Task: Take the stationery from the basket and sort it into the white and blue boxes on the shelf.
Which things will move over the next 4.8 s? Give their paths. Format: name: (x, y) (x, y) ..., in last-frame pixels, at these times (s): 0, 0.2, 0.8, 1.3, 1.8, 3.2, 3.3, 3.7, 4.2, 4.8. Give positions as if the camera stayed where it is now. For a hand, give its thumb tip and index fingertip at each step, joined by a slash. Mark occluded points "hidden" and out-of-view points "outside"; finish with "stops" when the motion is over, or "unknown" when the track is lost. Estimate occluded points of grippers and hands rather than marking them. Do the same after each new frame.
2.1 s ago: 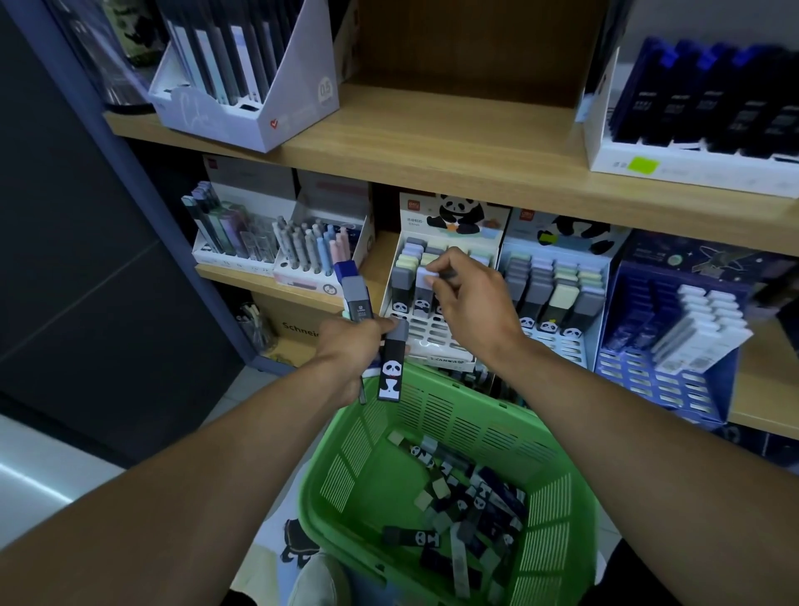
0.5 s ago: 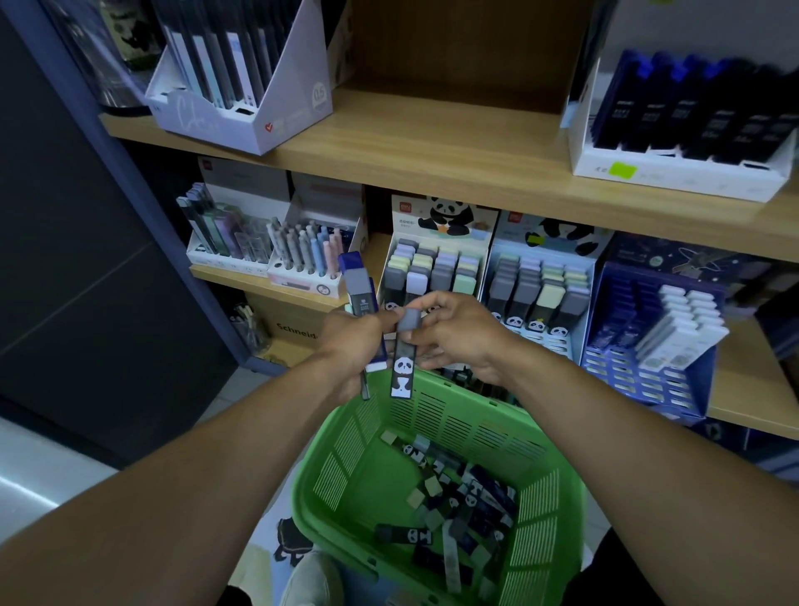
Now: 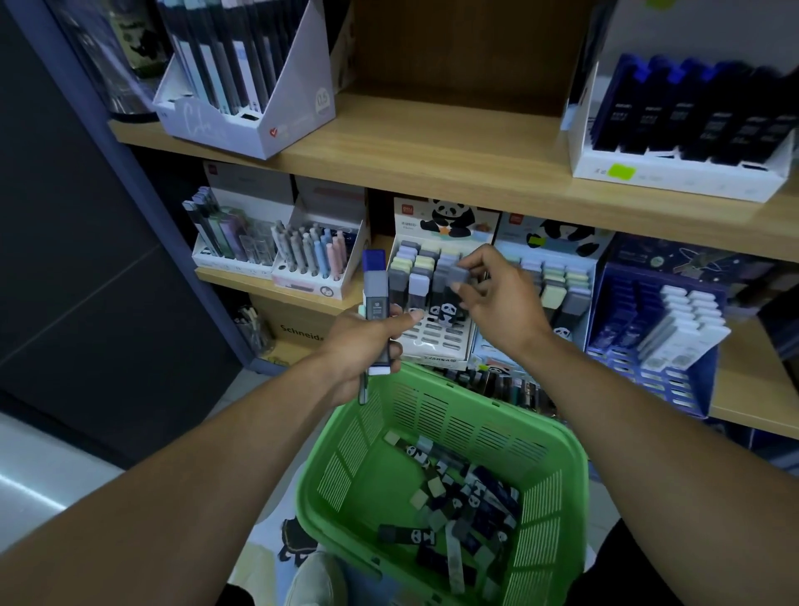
panda lead case with grey cap: (377, 306) (379, 307) (384, 328) (385, 329) (392, 337) (434, 357) (439, 346) (452, 319) (465, 300) (463, 300)
dark blue lead case: (375, 261) (378, 264) (382, 266) (378, 273) (387, 280) (429, 296) (420, 308) (412, 329) (404, 336) (404, 331)
white lead case: hidden hidden hidden hidden hidden hidden (402, 308) (394, 309) (385, 309) (381, 306)
panda lead case with green cap: (363, 386) (365, 387) (363, 389) (363, 390) (368, 394) (390, 400) (388, 398) (386, 395) (384, 390) (382, 386)
left hand: (424, 313)/(405, 315) (418, 296)/(411, 309) (403, 283)/(404, 315) (408, 291)/(401, 316) (416, 298)/(409, 324) (446, 294)/(421, 312) (436, 302)/(408, 314) (430, 317)/(426, 326) (415, 314)/(418, 322) (410, 305)/(419, 322)
right hand: (456, 284)/(460, 271) (448, 287)/(451, 279) (444, 287)/(442, 277) (444, 286)/(446, 282) (448, 279)/(442, 271) (451, 323)/(448, 330) (464, 319)/(456, 322) (487, 292)/(474, 297) (472, 287)/(474, 279) (472, 281)/(468, 277)

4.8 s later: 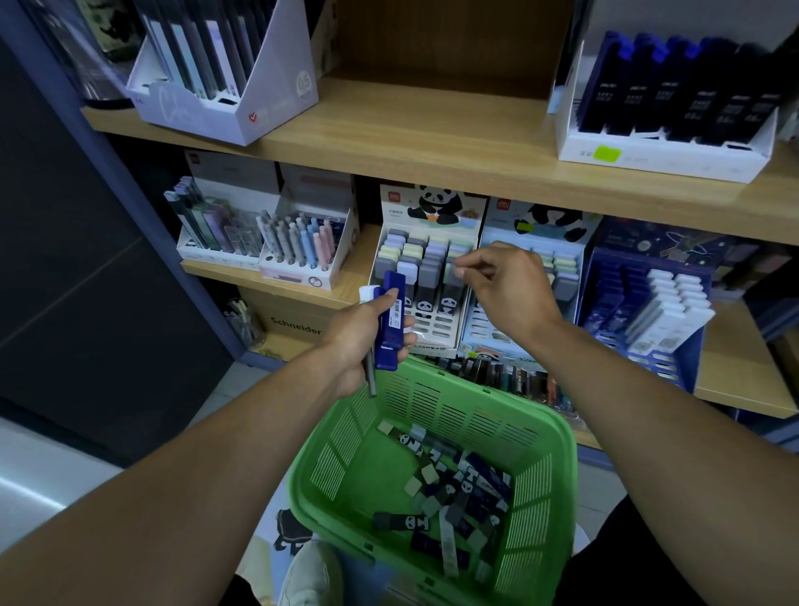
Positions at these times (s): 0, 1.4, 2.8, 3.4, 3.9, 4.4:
dark blue lead case: (392, 320) (538, 324) (636, 316) stops
dark blue lead case: hidden (491, 351) (564, 358) (560, 348) (582, 338) (608, 311)
white lead case: (368, 295) (495, 298) (556, 320) (551, 313) (551, 350) (529, 345)
panda lead case with green cap: (371, 375) (473, 385) (536, 398) (527, 394) (526, 398) (516, 392)
left hand: (398, 293)/(407, 310) (529, 311)/(537, 321) (580, 337)/(587, 346) (588, 326)/(591, 338) (578, 327)/(593, 338) (544, 330)/(554, 337)
right hand: (460, 268)/(456, 264) (548, 285)/(543, 296) (666, 296)/(649, 293) (620, 292)/(616, 291) (623, 316)/(614, 319) (648, 293)/(636, 296)

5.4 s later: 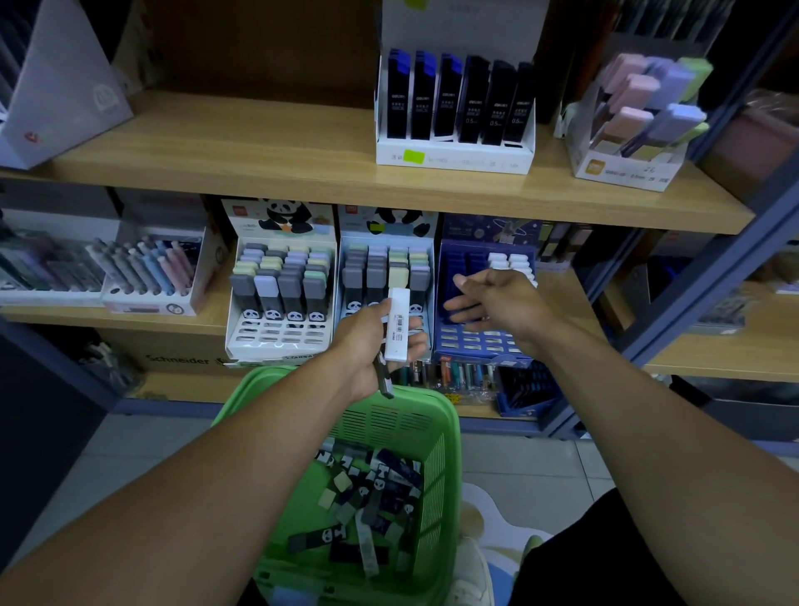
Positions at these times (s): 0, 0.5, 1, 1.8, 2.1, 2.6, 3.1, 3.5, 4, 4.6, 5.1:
white lead case: (398, 325) (393, 330) (409, 316) (443, 323) (513, 308) (521, 306) stops
panda lead case with green cap: (383, 376) (386, 376) (391, 376) (406, 381) (418, 374) (421, 351) (426, 344) (431, 343) (402, 331) (341, 290) (347, 292)
left hand: (392, 301)/(407, 311) (411, 293)/(414, 311) (408, 307)/(420, 309) (446, 306)/(445, 320) (420, 339)/(425, 340) (426, 320)/(432, 322) (424, 317)/(441, 324) (433, 317)/(441, 321) (409, 303)/(415, 304) (326, 307)/(325, 257) (333, 313)/(339, 258)
right hand: (457, 277)/(456, 285) (466, 274)/(463, 281) (457, 276)/(460, 278) (462, 300)/(460, 296) (524, 281)/(521, 274) (528, 293)/(526, 285) (524, 279)/(525, 286) (521, 283)/(525, 290) (417, 296)/(415, 289) (350, 273)/(350, 273) (358, 279)/(357, 277)

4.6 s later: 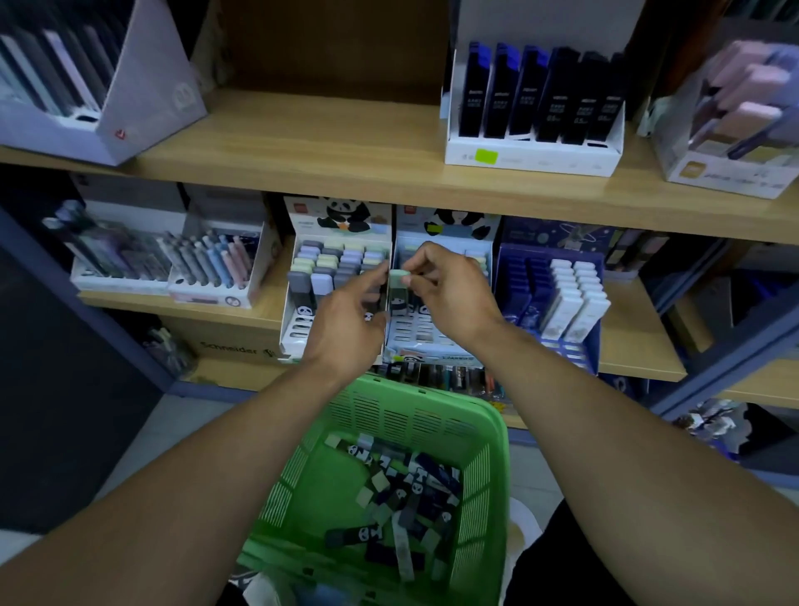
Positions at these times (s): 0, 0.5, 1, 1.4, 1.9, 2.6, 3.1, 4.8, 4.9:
left hand: (381, 309)/(382, 258) (388, 316)/(397, 260) (390, 318)/(400, 263) (393, 320)/(400, 264) (395, 321)/(404, 266) (400, 329)/(398, 264) (396, 343)/(392, 276) (384, 551)/(376, 541) (386, 545)/(374, 534)
right hand: (408, 276)/(408, 276) (415, 282)/(414, 280) (417, 285)/(418, 283) (416, 288)/(418, 285) (422, 285)/(422, 283) (417, 283)/(409, 280) (425, 290)/(411, 275) (414, 514)/(428, 479) (413, 513)/(426, 479)

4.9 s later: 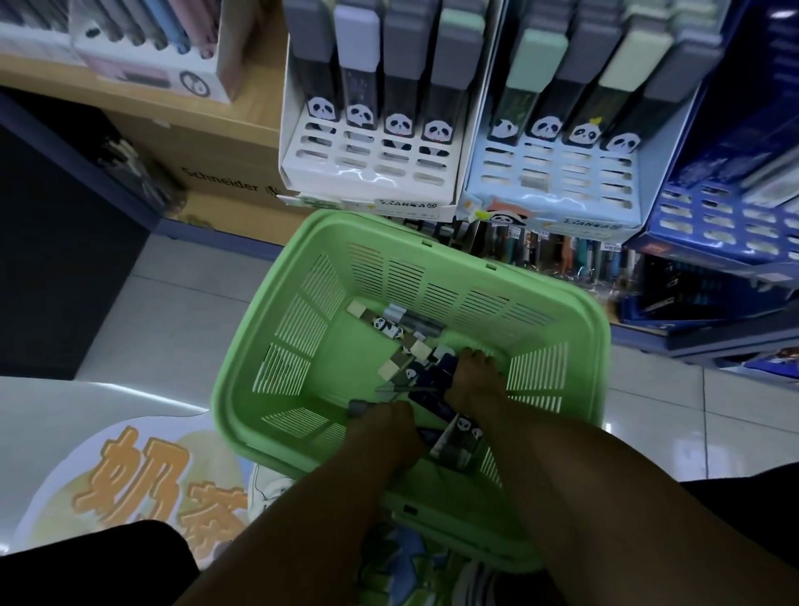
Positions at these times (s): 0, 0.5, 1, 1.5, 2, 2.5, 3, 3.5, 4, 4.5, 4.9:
dark blue lead case: hidden (429, 339) (424, 362) hidden outside outside outside outside outside outside outside
dark blue lead case: hidden hidden hidden hidden (570, 207) (637, 233) (679, 259) (698, 261) stops
bunch of white, green and blue lead cases: hidden (410, 358) (347, 263) (476, 178) (507, 183) (573, 225) (615, 246) (632, 249) stops
left hand: (418, 432)/(403, 415) (411, 357)/(408, 383) (357, 237)/(441, 310) (653, 107)/(628, 206) (664, 77)/(662, 144) (706, 143)/(678, 198) (739, 192)/(731, 226) (759, 200)/(745, 228) (754, 201)/(737, 231) (742, 199)/(740, 233) (749, 193)/(743, 224)
right hand: (447, 395)/(464, 361) (411, 364)/(424, 352) (360, 301)/(356, 330) (504, 240)/(583, 352) (603, 124)/(570, 209) outside outside outside outside outside outside

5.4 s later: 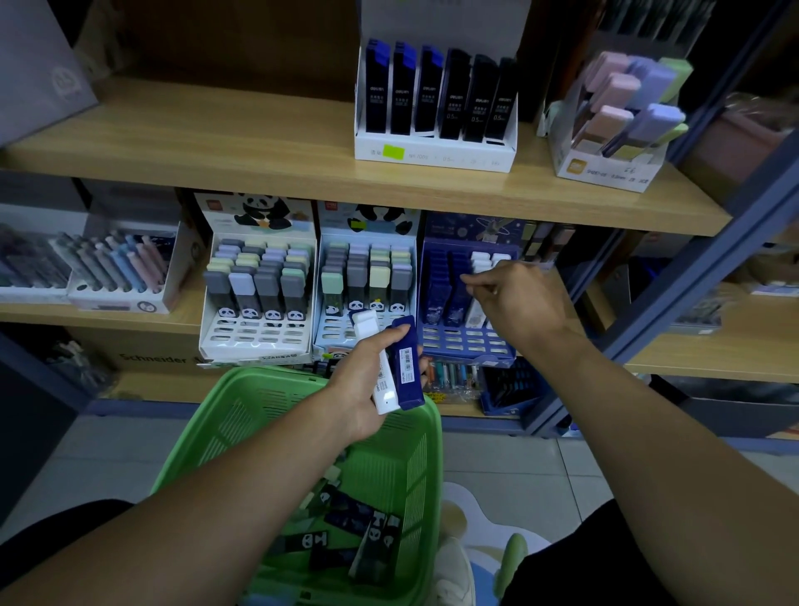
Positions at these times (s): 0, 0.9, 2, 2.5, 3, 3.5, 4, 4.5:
dark blue lead case: (406, 364) (380, 366) (438, 297) (435, 302) (435, 303) (431, 308) stops
dark blue lead case: hidden hidden (396, 371) (393, 374) (399, 374) (401, 370) (429, 346) (466, 312)
bunch of white, green and blue lead cases: (377, 362) (351, 366) (363, 371) stops
left hand: (413, 332)/(423, 343) (395, 331)/(404, 346) (398, 358)/(404, 355) (395, 358)/(401, 354) (401, 360)/(401, 358) (403, 353)/(402, 349) (388, 357)/(394, 355) (392, 351)/(398, 350)
right hand: (480, 278)/(467, 272) (383, 343)/(374, 330) (444, 279)/(445, 288) (433, 291)/(434, 298) (443, 285)/(448, 288) (420, 289)/(430, 302) (442, 306)/(439, 308) (473, 289)/(469, 293)

